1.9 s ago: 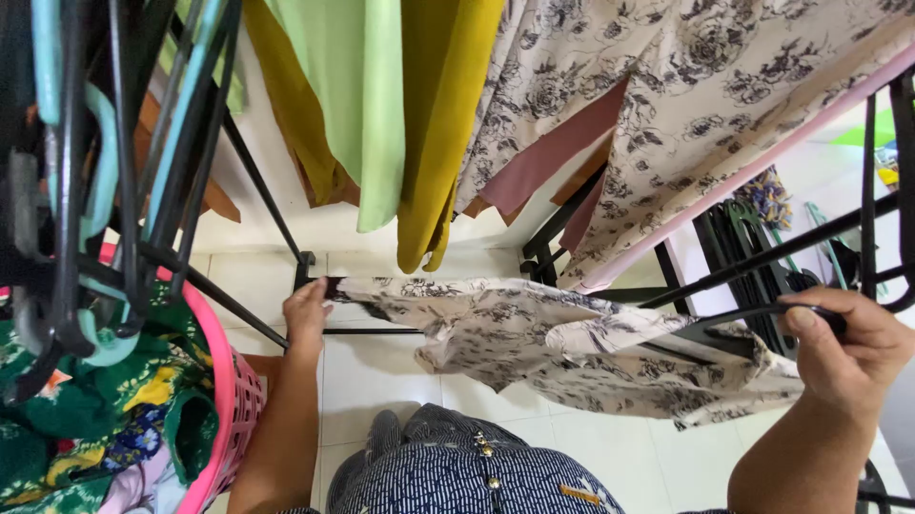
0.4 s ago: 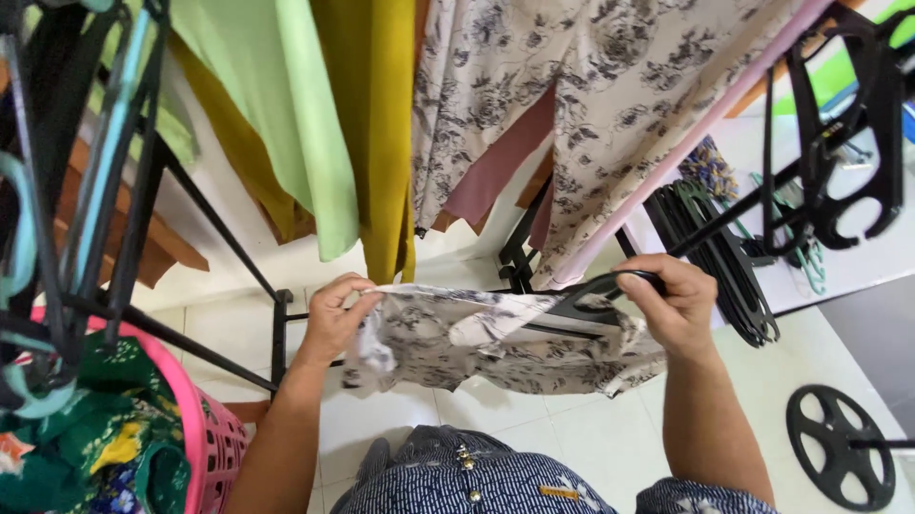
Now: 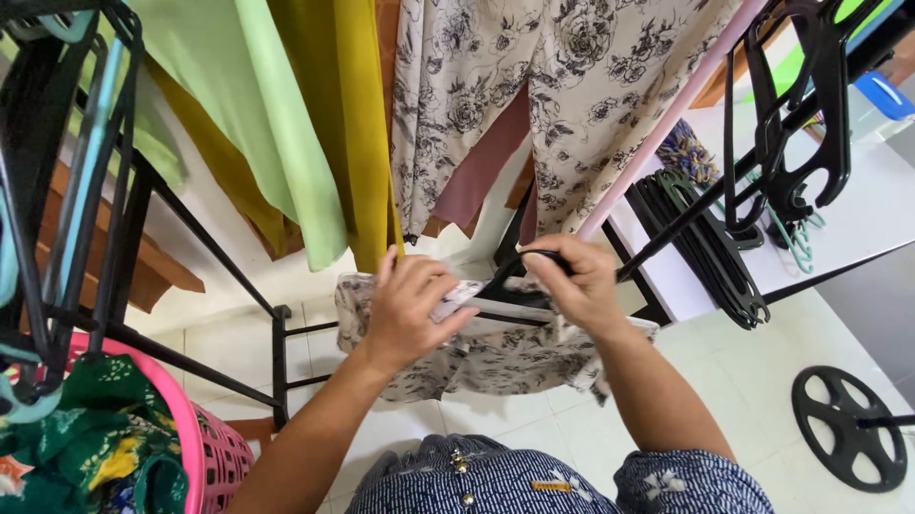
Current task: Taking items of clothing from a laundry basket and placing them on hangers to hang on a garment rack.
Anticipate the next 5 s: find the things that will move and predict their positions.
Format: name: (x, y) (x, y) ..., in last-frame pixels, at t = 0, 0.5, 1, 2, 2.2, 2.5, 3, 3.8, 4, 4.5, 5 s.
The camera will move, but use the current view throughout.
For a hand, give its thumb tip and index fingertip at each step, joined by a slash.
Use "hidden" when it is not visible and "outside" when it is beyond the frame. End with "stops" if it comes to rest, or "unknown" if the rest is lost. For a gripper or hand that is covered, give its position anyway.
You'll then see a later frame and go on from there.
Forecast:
white floral blouse: (486, 357) (482, 358) (470, 356) (478, 357) (474, 359) (472, 359) (454, 356) (475, 354) (480, 351) (466, 354) (445, 345)
black plastic hanger: (508, 293) (497, 291) (487, 293) (501, 290) (492, 291) (483, 286) (463, 279) (508, 281) (522, 277) (480, 274) (426, 271)
left hand: (475, 313)/(457, 284) (468, 273)/(465, 263) (456, 274)/(456, 269) (471, 293)/(471, 259) (471, 295)/(473, 258) (459, 291)/(456, 254) (444, 289)/(440, 250) (322, 276)/(321, 258) (324, 276)/(343, 255) (378, 276)/(366, 264) (320, 287)/(310, 279)
right hand: (531, 259)/(527, 254) (509, 260)/(506, 254) (506, 261)/(506, 257) (527, 280)/(548, 219) (514, 292)/(526, 275) (554, 274)/(544, 261) (576, 295)/(582, 290) (615, 301)/(623, 302) (617, 300)/(626, 301) (595, 291)/(601, 290) (592, 309)/(589, 301)

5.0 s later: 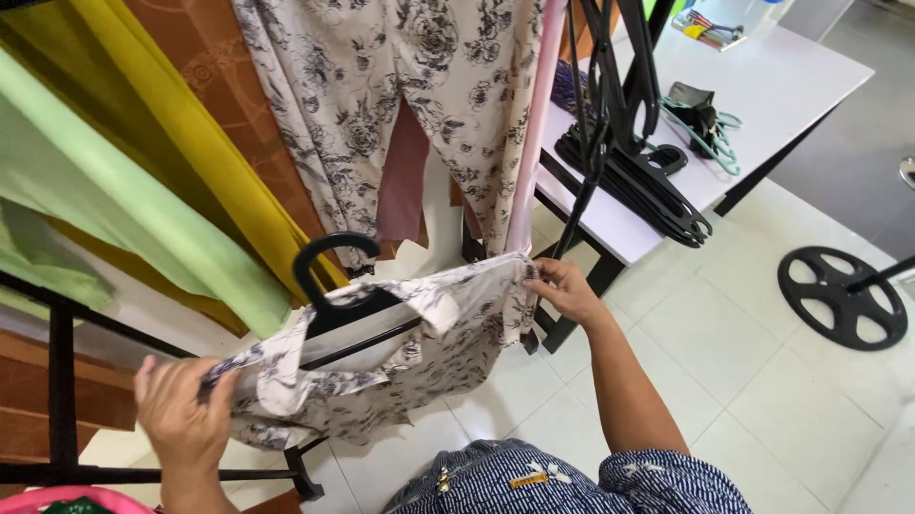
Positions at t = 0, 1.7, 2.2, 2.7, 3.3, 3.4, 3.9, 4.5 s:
white floral blouse: (386, 374) (355, 366) (352, 367) (326, 380) (398, 379) (407, 379) (436, 369) (422, 373)
black plastic hanger: (343, 310) hidden hidden (218, 349) (369, 309) (378, 306) (421, 302) (414, 311)
right hand: (526, 285)/(522, 278) (588, 289)/(583, 283) (585, 297)/(589, 290) (558, 291)/(557, 284) (415, 297)/(416, 277) (419, 294)/(421, 276) (422, 258)/(420, 255) (414, 273)/(413, 271)

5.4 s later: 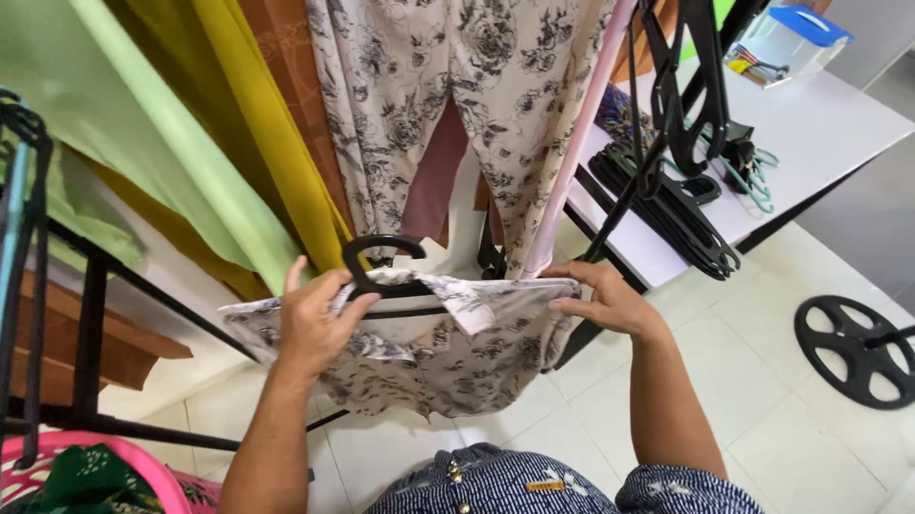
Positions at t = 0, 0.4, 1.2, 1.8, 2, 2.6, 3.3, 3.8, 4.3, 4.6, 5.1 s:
white floral blouse: (422, 360) (403, 355) (422, 366) (433, 356) (445, 349) (468, 310) (484, 308) (488, 317) (505, 314) (511, 311) (470, 306)
black plastic hanger: (379, 288) (356, 290) (422, 280) (463, 271) (488, 253) (528, 203) (560, 206) (576, 208) (594, 209) (601, 207) (542, 210)
left hand: (377, 299)/(361, 282) (356, 300)/(334, 285) (349, 302)/(324, 268) (278, 305)/(279, 306) (284, 314)/(277, 304) (303, 335)/(340, 334) (325, 314)/(324, 301) (310, 341)/(315, 323) (290, 347)/(292, 339) (262, 331)/(263, 325) (224, 304)/(217, 287)
right hand: (551, 306)/(544, 274) (559, 299)/(557, 290) (533, 279)/(537, 275) (574, 278)/(578, 275) (595, 263)/(600, 265) (634, 228)/(641, 227) (664, 225)/(673, 226) (683, 229)/(690, 223) (702, 237)/(712, 233) (715, 242)/(725, 236) (650, 236)/(659, 231)

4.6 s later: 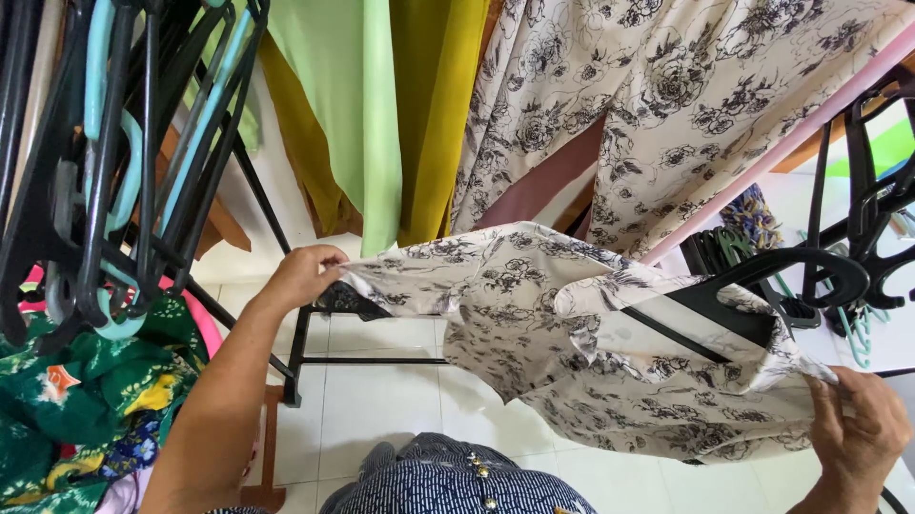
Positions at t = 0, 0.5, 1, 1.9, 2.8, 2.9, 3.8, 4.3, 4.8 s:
white floral blouse: (586, 360) (559, 339) (514, 330) (514, 313) (472, 295) (461, 287) (447, 287) (495, 334) (515, 338)
black plastic hanger: (708, 300) (654, 279) (552, 229) (543, 225) (449, 165) (443, 162) (428, 183) (512, 248) (557, 247)
left hand: (345, 271)/(347, 265) (341, 235)/(341, 216) (535, 241)/(534, 192) (455, 213)/(453, 200) (360, 164)/(349, 155) (352, 163)/(341, 153) (343, 181)/(333, 172) (430, 235)/(428, 218) (403, 235)/(406, 208)
right hand: (819, 387)/(833, 386) (760, 353)/(772, 352) (662, 291)/(676, 283) (651, 277)/(661, 268) (656, 343)/(652, 333) (661, 346)/(658, 337) (690, 346)/(713, 332) (608, 299)/(618, 277) (653, 291)/(661, 279)

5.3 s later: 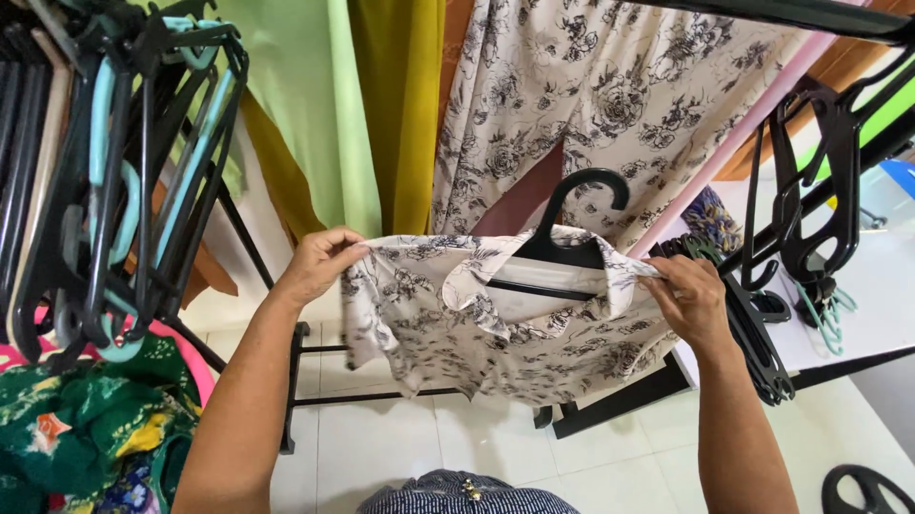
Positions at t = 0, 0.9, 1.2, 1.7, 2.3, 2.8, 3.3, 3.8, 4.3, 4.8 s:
white floral blouse: (508, 331) (488, 328) (488, 319) (493, 321) (493, 322) (478, 328) (488, 333) (516, 336) (532, 339) (551, 336)
black plastic hanger: (548, 250) (520, 228) (512, 223) (521, 225) (510, 233) (478, 233) (518, 247) (558, 265) (592, 269) (624, 255)
left hand: (367, 252)/(370, 252) (418, 226)/(411, 214) (412, 218)/(402, 205) (403, 226)/(400, 210) (412, 231)/(401, 218) (386, 229)/(375, 218) (419, 239)/(409, 226) (386, 264)/(391, 262) (390, 296)/(389, 287) (353, 316)/(354, 308)
right hand: (643, 277)/(647, 264) (619, 264)/(624, 244) (630, 267)/(636, 252) (643, 260)/(646, 248) (640, 271)/(652, 247) (657, 308)/(654, 302) (624, 292)/(634, 265) (661, 298)/(667, 292) (693, 304)/(698, 296) (719, 304)/(732, 304)

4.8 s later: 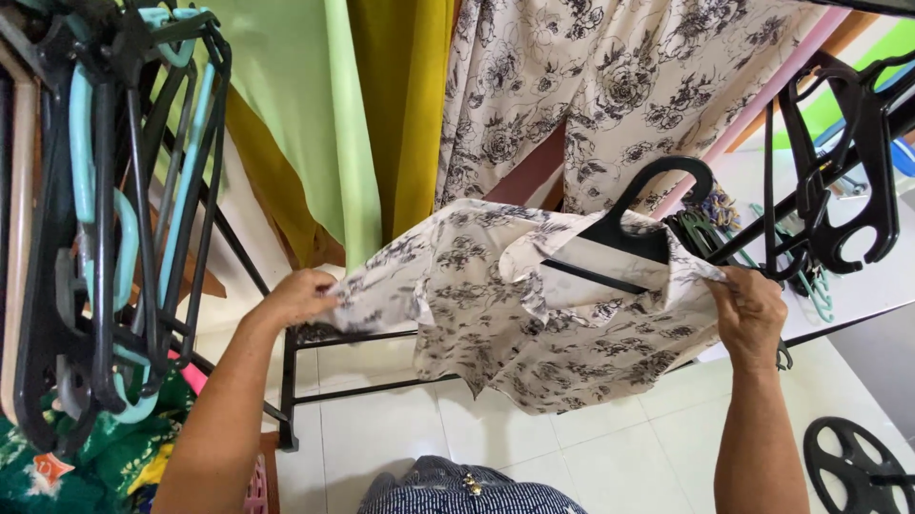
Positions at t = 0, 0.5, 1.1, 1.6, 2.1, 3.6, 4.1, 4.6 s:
white floral blouse: (543, 317) (555, 306) (578, 289) (603, 263) (590, 251) (549, 9) hidden hidden
black plastic hanger: (615, 233) (635, 219) (646, 193) (651, 145) (617, 164) outside hidden hidden
left hand: (340, 304)/(340, 295) (313, 275)/(308, 270) (368, 277)/(365, 273) (515, 180)/(522, 140) (538, 131)/(545, 113) (475, 34)/outside (478, 44)/outside (478, 87)/(466, 30)
right hand: (710, 279)/(722, 279) (722, 277)/(733, 277) (731, 273)/(745, 269) (742, 224)/(756, 213) (698, 236)/(714, 222) outside unknown

